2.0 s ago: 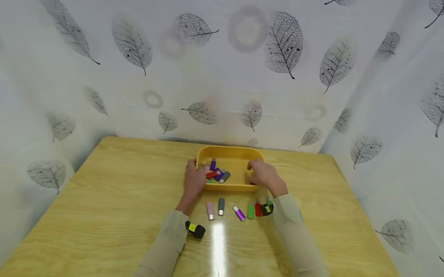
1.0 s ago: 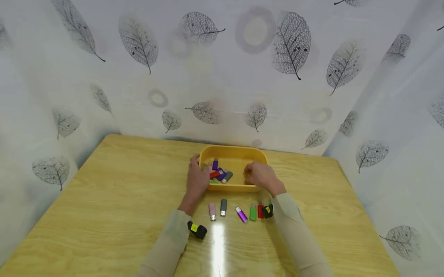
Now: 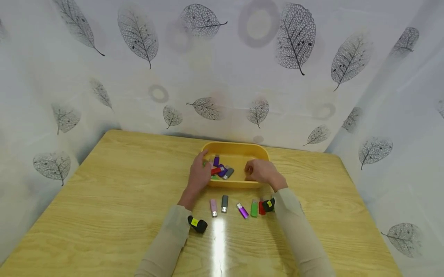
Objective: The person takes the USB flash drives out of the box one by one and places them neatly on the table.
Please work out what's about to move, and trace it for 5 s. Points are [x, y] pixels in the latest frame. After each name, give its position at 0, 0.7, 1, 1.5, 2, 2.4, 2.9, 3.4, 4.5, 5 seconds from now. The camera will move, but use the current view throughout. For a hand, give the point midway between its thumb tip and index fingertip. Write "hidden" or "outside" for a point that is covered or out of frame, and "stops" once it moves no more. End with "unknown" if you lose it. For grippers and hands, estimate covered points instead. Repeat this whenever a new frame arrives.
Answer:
gray USB flash drive: [228, 173] [228, 173] [229, 172] [231, 171] [231, 171] [231, 170] [240, 169] [237, 182] [236, 182] [230, 186]
right hand: [245, 176] [227, 173] [225, 173] [225, 173] [226, 173] [226, 172] [235, 169] [232, 184] [232, 185] [226, 189]

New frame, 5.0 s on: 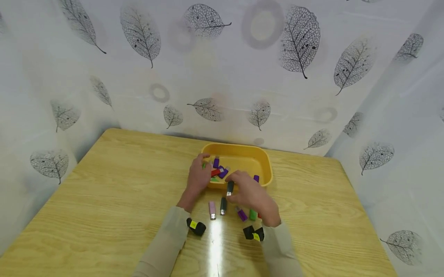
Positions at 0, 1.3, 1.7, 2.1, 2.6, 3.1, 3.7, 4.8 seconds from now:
gray USB flash drive: [230, 189] [225, 205] [222, 206] [221, 205] [222, 212] [220, 210] [216, 208] [218, 206]
right hand: [225, 191] [221, 207] [218, 209] [219, 208] [217, 217] [218, 214] [213, 211] [216, 193]

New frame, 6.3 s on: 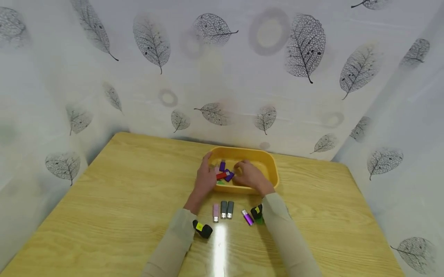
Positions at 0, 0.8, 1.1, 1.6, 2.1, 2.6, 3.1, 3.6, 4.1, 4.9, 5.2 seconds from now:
purple USB flash drive: [230, 177] [230, 177] [230, 177] [230, 177] [230, 177] [230, 177] [231, 181] [236, 183] stops

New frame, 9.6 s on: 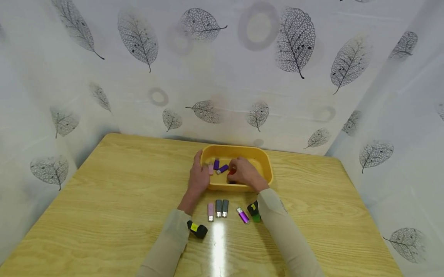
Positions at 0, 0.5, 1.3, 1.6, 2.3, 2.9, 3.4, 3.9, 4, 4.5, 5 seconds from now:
red USB flash drive: [233, 171] [234, 172] [237, 173] [243, 171] [257, 171] [269, 183] [271, 188] [276, 193] [276, 195] [278, 198] [280, 198]
right hand: [228, 175] [229, 172] [234, 174] [240, 172] [253, 172] [265, 184] [267, 191] [273, 196] [274, 197] [275, 202] [276, 201]

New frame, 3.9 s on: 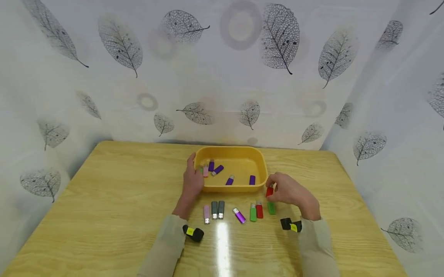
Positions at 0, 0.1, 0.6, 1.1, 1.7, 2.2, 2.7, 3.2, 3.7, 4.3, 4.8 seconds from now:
red USB flash drive: [269, 192] [270, 194] [272, 197] [274, 197] [273, 201] [273, 209] stops
right hand: [267, 195] [268, 196] [270, 200] [271, 200] [270, 203] [266, 201] [266, 197] [267, 187] [262, 183] [260, 183] [252, 182]

